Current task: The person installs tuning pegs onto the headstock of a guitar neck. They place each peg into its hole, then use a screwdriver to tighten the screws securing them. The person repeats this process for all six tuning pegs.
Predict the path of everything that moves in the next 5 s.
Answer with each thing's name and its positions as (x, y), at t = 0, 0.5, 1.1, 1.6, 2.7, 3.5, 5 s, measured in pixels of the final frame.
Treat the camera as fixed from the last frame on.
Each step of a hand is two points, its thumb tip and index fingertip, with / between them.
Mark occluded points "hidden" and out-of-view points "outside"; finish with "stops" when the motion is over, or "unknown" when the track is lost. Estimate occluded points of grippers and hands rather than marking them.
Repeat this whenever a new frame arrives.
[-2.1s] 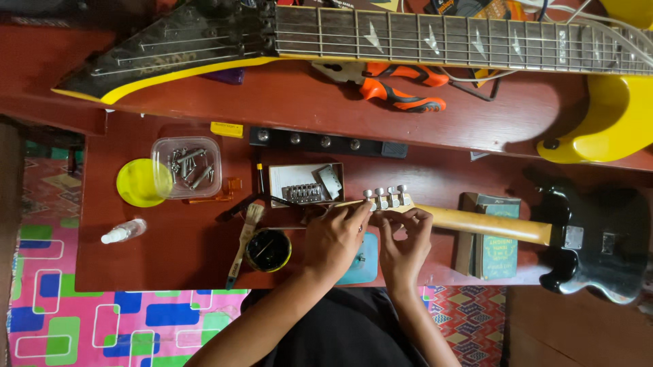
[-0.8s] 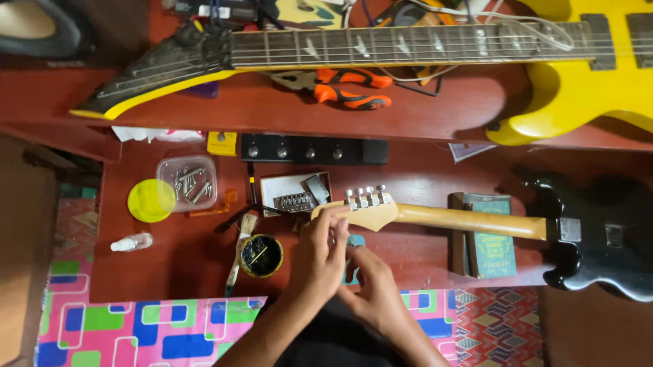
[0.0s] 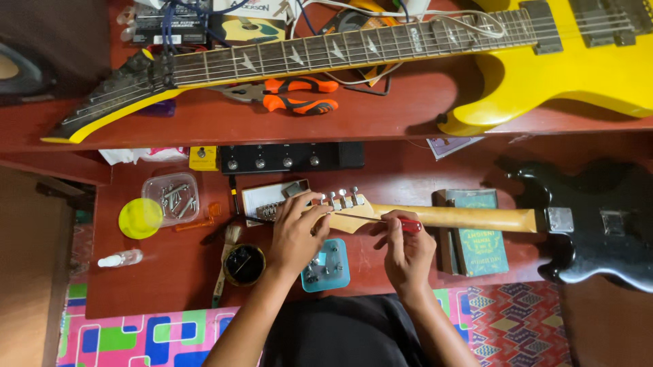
red-handled screwdriver: (400, 222) (388, 215) (386, 215) (380, 213) (359, 208) (352, 201) (353, 206)
left hand: (328, 214)/(328, 210) (327, 215)/(328, 209) (326, 215)/(328, 209) (326, 215)/(327, 209) (316, 212)/(321, 198) (358, 205)/(363, 193) (360, 213)/(363, 200)
right hand: (398, 218)/(385, 219) (385, 210)/(373, 213) (382, 210)/(372, 211) (375, 209)/(366, 211) (346, 210)/(346, 204) (360, 202)/(363, 201) (353, 205)/(361, 195)

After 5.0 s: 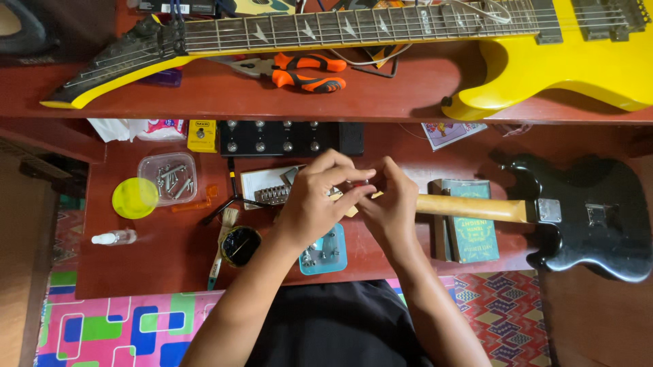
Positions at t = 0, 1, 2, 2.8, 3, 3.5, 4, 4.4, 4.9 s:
red-handled screwdriver: (359, 183) (382, 168) (362, 150) (304, 252) (294, 267) (277, 297) (275, 286) (271, 294) (258, 306)
left hand: (367, 189)/(371, 175) (389, 172)/(391, 156) (359, 150)/(356, 111) (280, 296)/(270, 300) (283, 289)/(282, 300) (293, 293)/(294, 286) (288, 281)/(287, 282) (283, 284)/(287, 285) (267, 296)/(275, 297)
right hand: (357, 185)/(366, 175) (357, 180)/(370, 158) (364, 182)/(384, 139) (329, 258)/(332, 253) (332, 254)/(330, 249) (326, 235)/(325, 241) (317, 246)/(321, 245) (311, 246)/(312, 247) (307, 241)/(309, 245)

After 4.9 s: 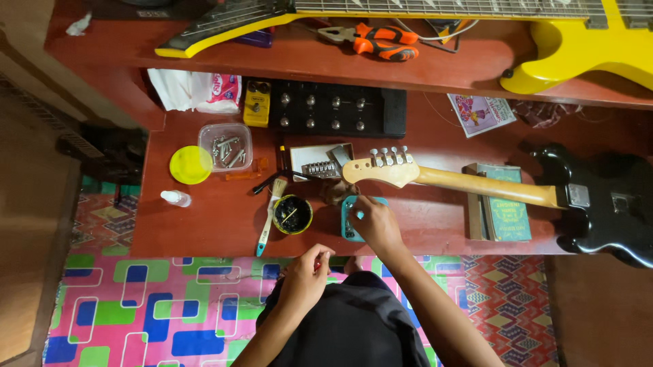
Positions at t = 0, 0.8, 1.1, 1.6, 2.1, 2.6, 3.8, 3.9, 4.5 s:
red-handled screwdriver: (317, 265) (353, 225) (354, 178) (360, 166) (359, 164) (347, 166) hidden hidden (364, 167)
chrome tuning peg: (359, 214) (385, 202) (377, 161) (380, 159) (377, 160) (371, 161) (375, 158) stops
left hand: (326, 255)/(332, 257) (393, 210)/(386, 202) (371, 171)/(369, 163) (376, 164)/(372, 162) (373, 167)/(368, 161) (362, 164)/(363, 157) (376, 168)/(373, 157) (378, 164)/(372, 158) (377, 166)/(379, 158)
right hand: (357, 212)/(360, 215) (392, 197)/(395, 199) (421, 185)/(424, 186) (439, 181)/(442, 182) (404, 165)/(407, 162) (402, 171)/(404, 170) stops

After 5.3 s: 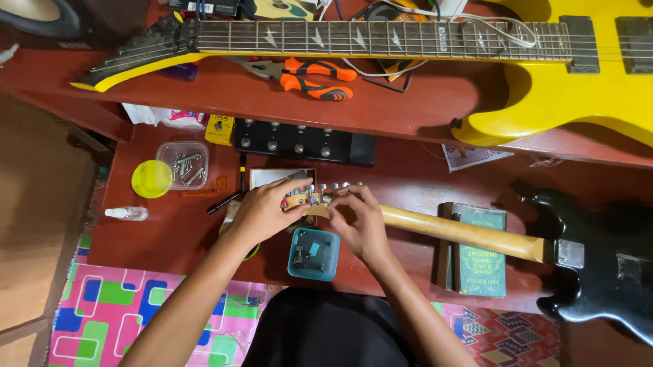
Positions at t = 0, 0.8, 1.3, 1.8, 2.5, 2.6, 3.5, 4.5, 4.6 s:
red-handled screwdriver: (285, 204) (278, 201) (278, 200) (277, 199) (278, 199) (278, 199) hidden (385, 197) (380, 194)
left hand: (306, 209)/(308, 184) (300, 207)/(303, 183) (298, 202)/(303, 180) (296, 202)/(300, 179) (294, 204)/(297, 182) (295, 204)/(299, 182) (279, 228)/(305, 227) (305, 209)/(314, 195) (306, 208)/(313, 197)
right hand: (329, 209)/(332, 205) (316, 209)/(323, 212) (315, 207)/(317, 205) (315, 205)/(317, 205) (314, 205)/(323, 212) (314, 205)/(323, 209) (276, 278)/(285, 261) (369, 196)/(363, 190) (377, 194)/(371, 189)

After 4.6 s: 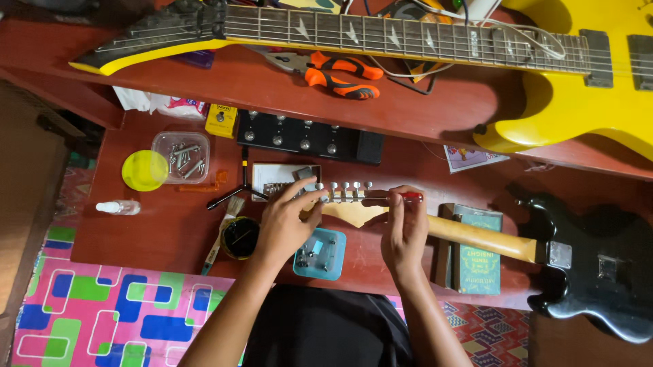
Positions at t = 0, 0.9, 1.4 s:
red-handled screwdriver: (402, 197) (392, 196) (382, 195)
right hand: (399, 196)/(393, 191) (390, 194)/(383, 192) (371, 195)/(371, 188)

